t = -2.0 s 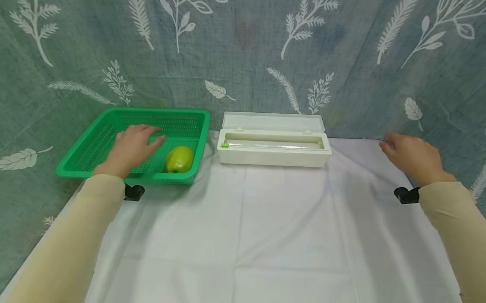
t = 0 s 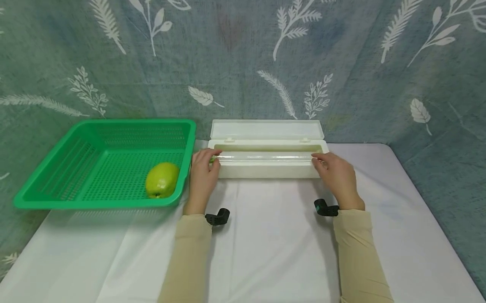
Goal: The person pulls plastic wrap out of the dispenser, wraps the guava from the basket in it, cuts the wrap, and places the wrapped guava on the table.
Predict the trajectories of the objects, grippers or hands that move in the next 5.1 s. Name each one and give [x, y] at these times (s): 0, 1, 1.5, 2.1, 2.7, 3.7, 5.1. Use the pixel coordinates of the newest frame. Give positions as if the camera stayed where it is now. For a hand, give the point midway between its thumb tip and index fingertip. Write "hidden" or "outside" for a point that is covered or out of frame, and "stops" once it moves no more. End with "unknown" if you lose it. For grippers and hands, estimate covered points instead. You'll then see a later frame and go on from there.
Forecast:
left hand: [211, 155] [216, 158] [217, 157] [220, 158] [220, 157] [220, 158] [217, 155]

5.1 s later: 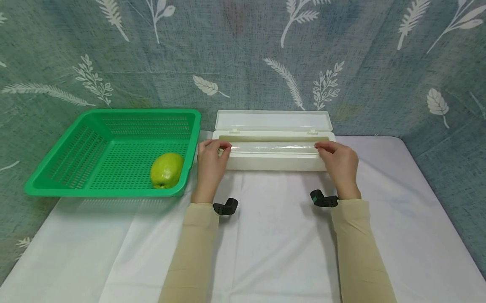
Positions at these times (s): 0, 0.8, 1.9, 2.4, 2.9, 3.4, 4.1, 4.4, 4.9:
left hand: [221, 147] [228, 149] [219, 143] [216, 145] [222, 147] [214, 143] [214, 142] [214, 142] [215, 138]
right hand: [309, 145] [312, 140] [317, 137] [309, 142] [313, 143] [310, 146] [315, 144] [317, 143] [322, 139]

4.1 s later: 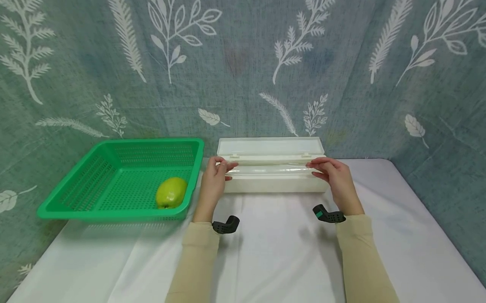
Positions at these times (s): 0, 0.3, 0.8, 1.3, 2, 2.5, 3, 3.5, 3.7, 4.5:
left hand: [218, 162] [217, 161] [218, 157] [217, 155] [214, 152] [216, 150] [217, 151] [215, 150] [214, 152] [210, 153]
right hand: [307, 162] [309, 160] [313, 156] [315, 154] [326, 150] [314, 156] [323, 152] [329, 147] [331, 146] [342, 143]

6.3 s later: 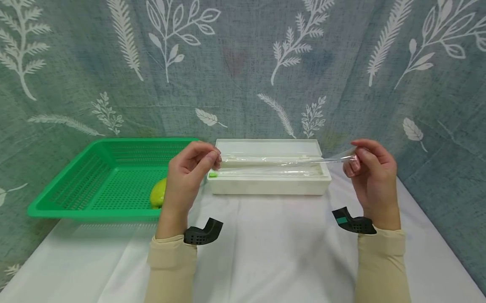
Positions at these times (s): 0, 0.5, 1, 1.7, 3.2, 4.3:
clear plastic wrap: [277, 165] [277, 165] [278, 166] [279, 168] [281, 170] [277, 181]
left hand: [208, 156] [206, 158] [204, 160] [205, 161] [192, 166] [193, 187]
right hand: [344, 147] [347, 147] [353, 147] [356, 149] [369, 155] [368, 164]

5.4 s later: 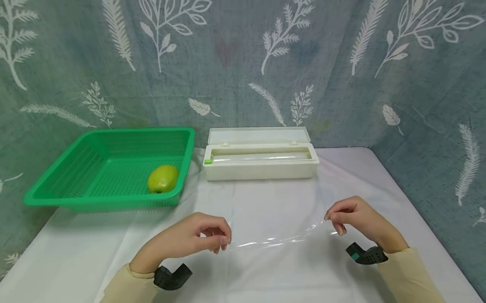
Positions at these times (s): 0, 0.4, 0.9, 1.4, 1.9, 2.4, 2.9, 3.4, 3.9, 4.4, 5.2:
left hand: [218, 242] [220, 252] [219, 262] [214, 274] [214, 274] [215, 266] [212, 267] [213, 259] [216, 231] [234, 208] [203, 181]
right hand: [320, 217] [310, 231] [308, 241] [310, 246] [309, 245] [308, 244] [312, 242] [312, 244] [312, 242] stops

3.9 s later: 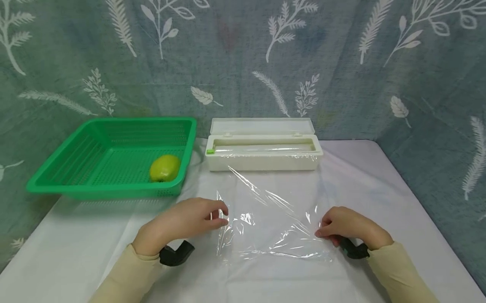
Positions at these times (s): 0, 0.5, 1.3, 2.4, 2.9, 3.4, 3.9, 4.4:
left hand: [218, 222] [237, 200] [205, 173] [162, 149] [164, 158] stops

